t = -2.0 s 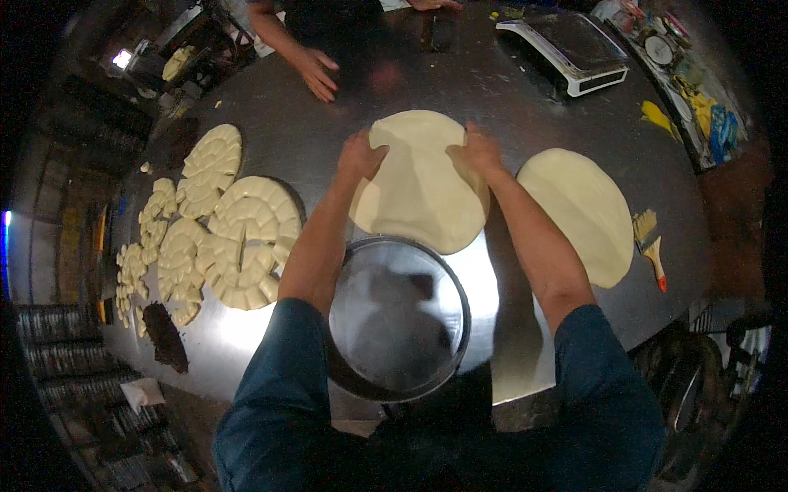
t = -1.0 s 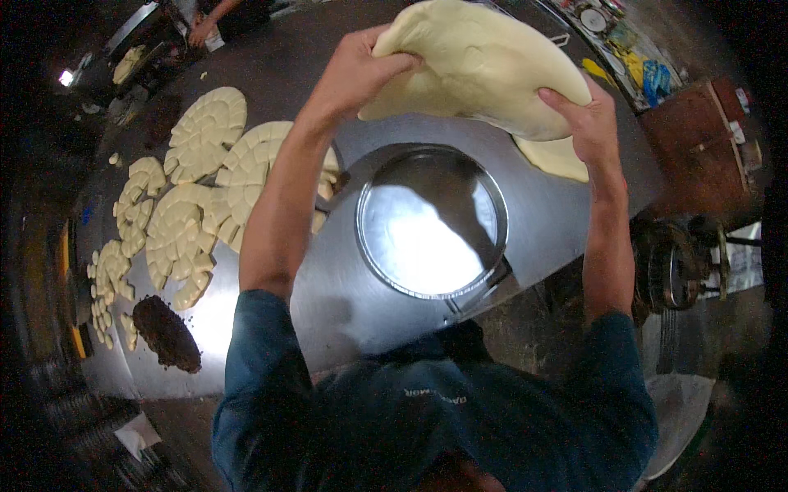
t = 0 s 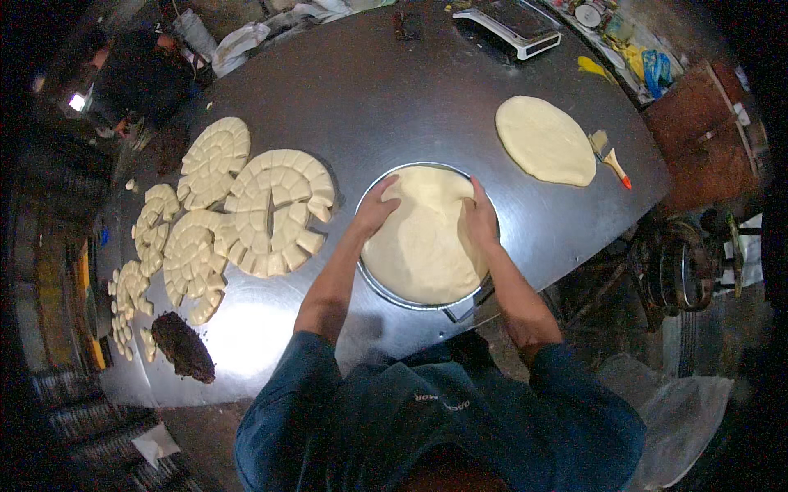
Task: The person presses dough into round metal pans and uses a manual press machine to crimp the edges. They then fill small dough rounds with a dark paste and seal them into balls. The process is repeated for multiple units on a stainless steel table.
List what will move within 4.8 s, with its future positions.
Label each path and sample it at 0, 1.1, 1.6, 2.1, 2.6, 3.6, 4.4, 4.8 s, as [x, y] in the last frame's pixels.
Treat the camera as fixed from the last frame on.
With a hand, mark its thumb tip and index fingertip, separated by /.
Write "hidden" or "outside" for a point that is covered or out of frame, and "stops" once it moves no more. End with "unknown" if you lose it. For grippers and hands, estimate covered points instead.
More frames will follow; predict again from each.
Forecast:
round metal pan with handle: [427, 235] [432, 267] [440, 283] [440, 282] [436, 276] [445, 268] [441, 270] [449, 272]
large round dough sheet: [426, 235] [431, 268] [440, 284] [440, 283] [436, 278] [445, 270] [441, 271] [447, 273]
left hand: [399, 200]/[398, 177] [421, 311]/[400, 276] [419, 243]/[420, 226] [433, 257]/[427, 227] [423, 265]/[414, 232] [428, 255]/[421, 223] [425, 270]/[408, 240] [396, 232]/[396, 217]
right hand: [468, 200]/[475, 179] [426, 239]/[420, 209] [474, 245]/[488, 244] [463, 238]/[466, 231] [421, 254]/[425, 225] [452, 247]/[460, 219] [455, 256]/[466, 224] [445, 257]/[456, 226]

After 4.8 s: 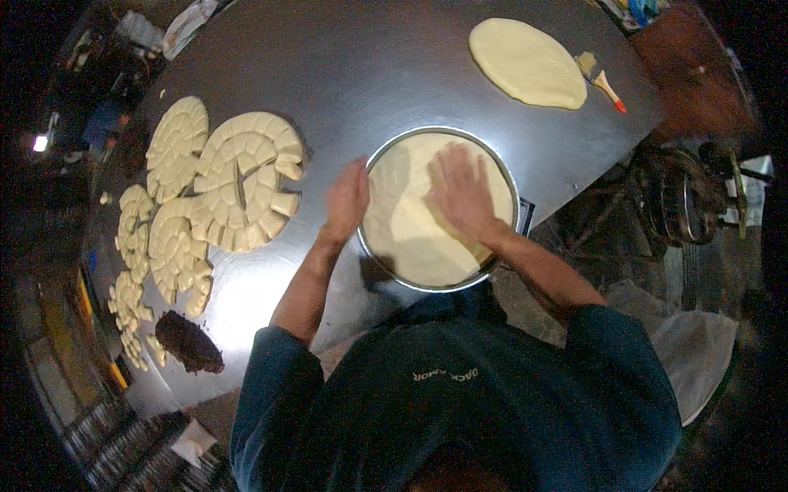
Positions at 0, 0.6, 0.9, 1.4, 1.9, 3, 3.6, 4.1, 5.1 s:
round metal pan with handle: [438, 209] [427, 204] [433, 220] [431, 203] [438, 216] [439, 212] [442, 205] [471, 206] [629, 238]
large round dough sheet: [437, 210] [428, 205] [434, 223] [430, 204] [438, 219] [439, 215] [439, 208] [464, 204] [619, 236]
left hand: [374, 174]/[372, 158] [353, 208]/[348, 188] [385, 226]/[375, 201] [408, 191]/[393, 164] [421, 198]/[412, 165] [425, 182]/[416, 152] [432, 201]/[424, 172] [406, 259]/[398, 244] [594, 244]/[594, 234]
right hand: [432, 193]/[439, 159] [380, 238]/[370, 205] [421, 208]/[418, 178] [403, 180]/[404, 152] [439, 191]/[439, 160] [437, 181]/[438, 148] [447, 188]/[446, 154] [525, 199]/[543, 176] [634, 268]/[624, 268]

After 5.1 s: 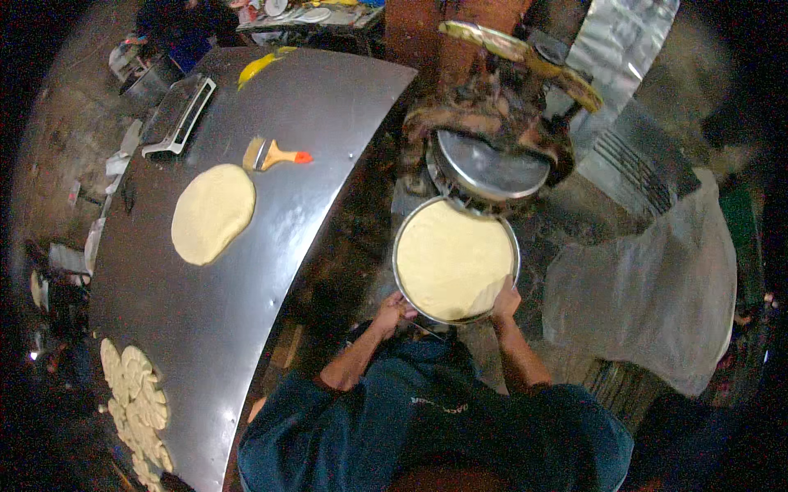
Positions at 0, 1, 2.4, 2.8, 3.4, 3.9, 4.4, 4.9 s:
round metal pan with handle: [457, 260] [489, 188] [489, 188] [489, 188] [486, 186] [475, 209] [469, 281] [207, 398]
large round dough sheet: [456, 260] hidden hidden hidden hidden [471, 222] [469, 279] [221, 375]
long dark metal press lever: hidden outside [538, 212] [558, 222] [540, 18] hidden hidden hidden
left hand: [411, 301]/[413, 286] [705, 81]/[699, 32] [509, 341]/[506, 341] [551, 337]/[548, 332] unknown

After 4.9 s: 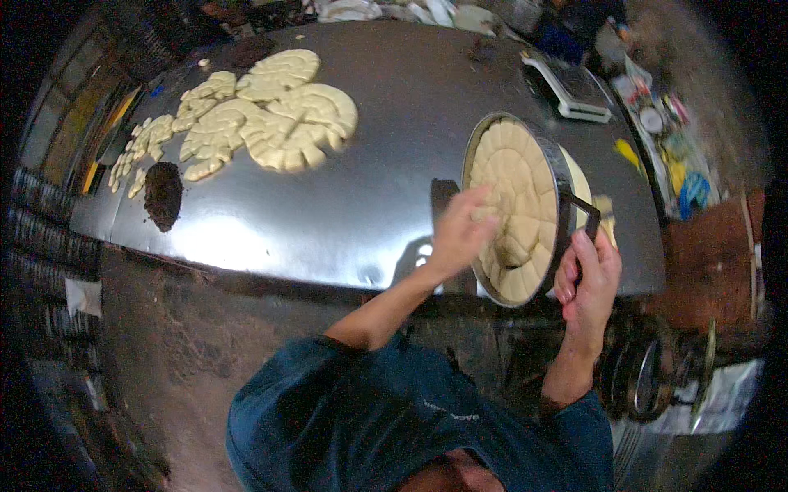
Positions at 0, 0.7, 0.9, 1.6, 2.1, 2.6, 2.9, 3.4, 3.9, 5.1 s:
round metal pan with handle: [523, 209] [335, 55] [334, 59] [345, 35] [361, 34] [424, 56] [450, 188] [405, 214] [399, 212] [445, 219]
large round dough sheet: [512, 209] [338, 77] [331, 78] [342, 62] [357, 67] [366, 66] stops
pastry brush with orange-tipped handle: [607, 221] [607, 221] [607, 221] [607, 221] [607, 221] [607, 221] [607, 221] [593, 229] [585, 170] [446, 178]
left hand: [490, 215]/[482, 184] [339, 82]/[338, 77] [345, 83]/[341, 77] [375, 72]/[372, 63] [387, 82]/[384, 77] [361, 135]/[362, 136] [380, 159]/[375, 152] [355, 179]/[353, 171] [352, 177]/[349, 171] [397, 178]/[397, 178]
right hand: [579, 227]/[574, 235] [332, 66]/[342, 63] [336, 69]/[344, 64] [347, 40]/[352, 42] [373, 35]/[379, 37] [429, 65]/[433, 72] [511, 208]/[500, 219] [594, 254]/[600, 244] [582, 161]/[586, 160] [440, 196]/[437, 192]

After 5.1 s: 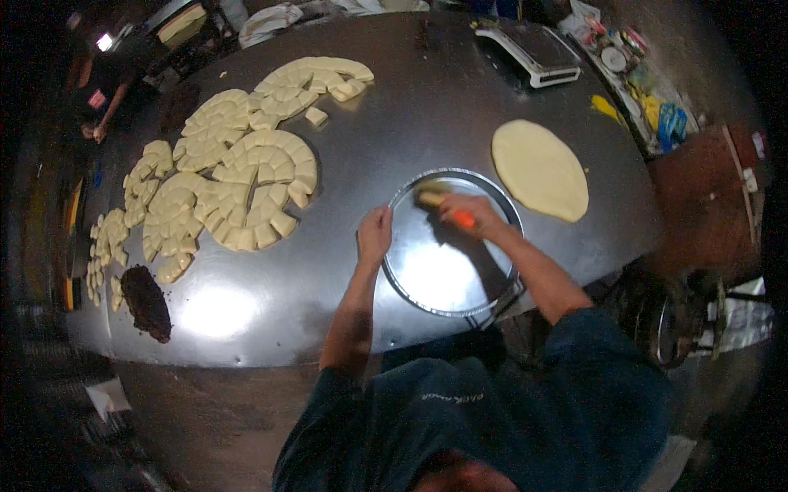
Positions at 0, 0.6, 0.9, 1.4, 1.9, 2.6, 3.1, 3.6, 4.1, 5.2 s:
round metal pan with handle: [452, 242] [440, 241] [436, 247] [447, 248] [447, 248] [447, 248] [447, 248] [447, 248] [431, 252] [430, 270]
large round dough sheet: [539, 170] [539, 170] [539, 170] [530, 172] [535, 168] [578, 164] [438, 240] [445, 245] [431, 253] [431, 270]
pastry brush with orange-tipped handle: [446, 207] [470, 252] [534, 260] [612, 206] stops
left hand: [386, 215]/[385, 213] [373, 211]/[371, 207] [369, 206]/[363, 196] [510, 128]/[502, 124] [526, 132]/[520, 133] [553, 129]/[549, 107] [426, 197]/[423, 168] [445, 200]/[444, 177] [411, 245]/[396, 213] [420, 219]/[419, 202]
right hand: [445, 229]/[439, 225] [470, 253]/[468, 249] [544, 272]/[540, 267] [573, 173]/[575, 159] [562, 155]/[555, 155] [633, 175]/[628, 153] [483, 211]/[493, 193] [491, 208]/[498, 202] [431, 228]/[436, 197] [450, 220]/[450, 207]

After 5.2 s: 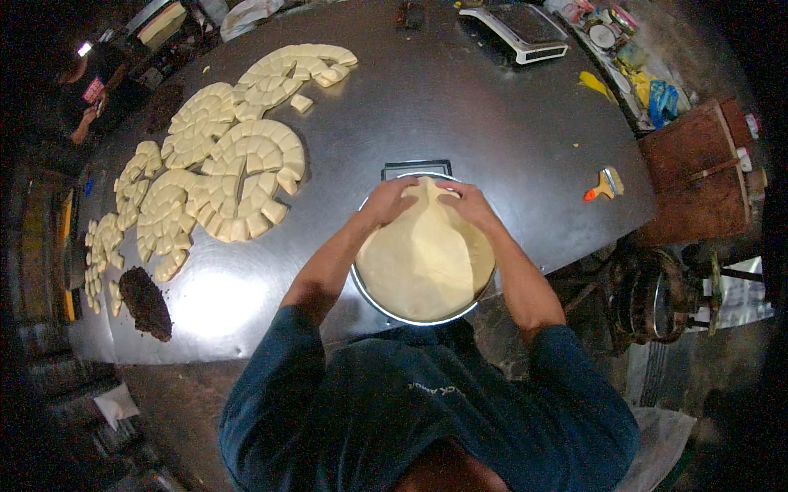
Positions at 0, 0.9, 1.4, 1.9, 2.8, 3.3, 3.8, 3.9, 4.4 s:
round metal pan with handle: [424, 250] [418, 251] [415, 250] [413, 241] [415, 240] [417, 237] [428, 248] [431, 236] [448, 240]
large round dough sheet: [425, 250] [419, 252] [415, 250] [413, 241] [414, 241] [417, 237] [428, 248] [431, 235] [448, 239]
left hand: [412, 200]/[411, 183] [397, 212]/[385, 207] [407, 205]/[404, 189] [401, 220]/[395, 185] [392, 219]/[387, 189] [405, 224]/[390, 195] [430, 229]/[430, 196] [430, 228]/[424, 194] [444, 221]/[440, 193]
right hand: [442, 200]/[441, 187] [458, 221]/[466, 224] [446, 207]/[447, 193] [424, 222]/[431, 194] [428, 220]/[431, 191] [432, 218]/[440, 189] [449, 231]/[462, 203] [450, 216]/[456, 188] [466, 224]/[478, 196]

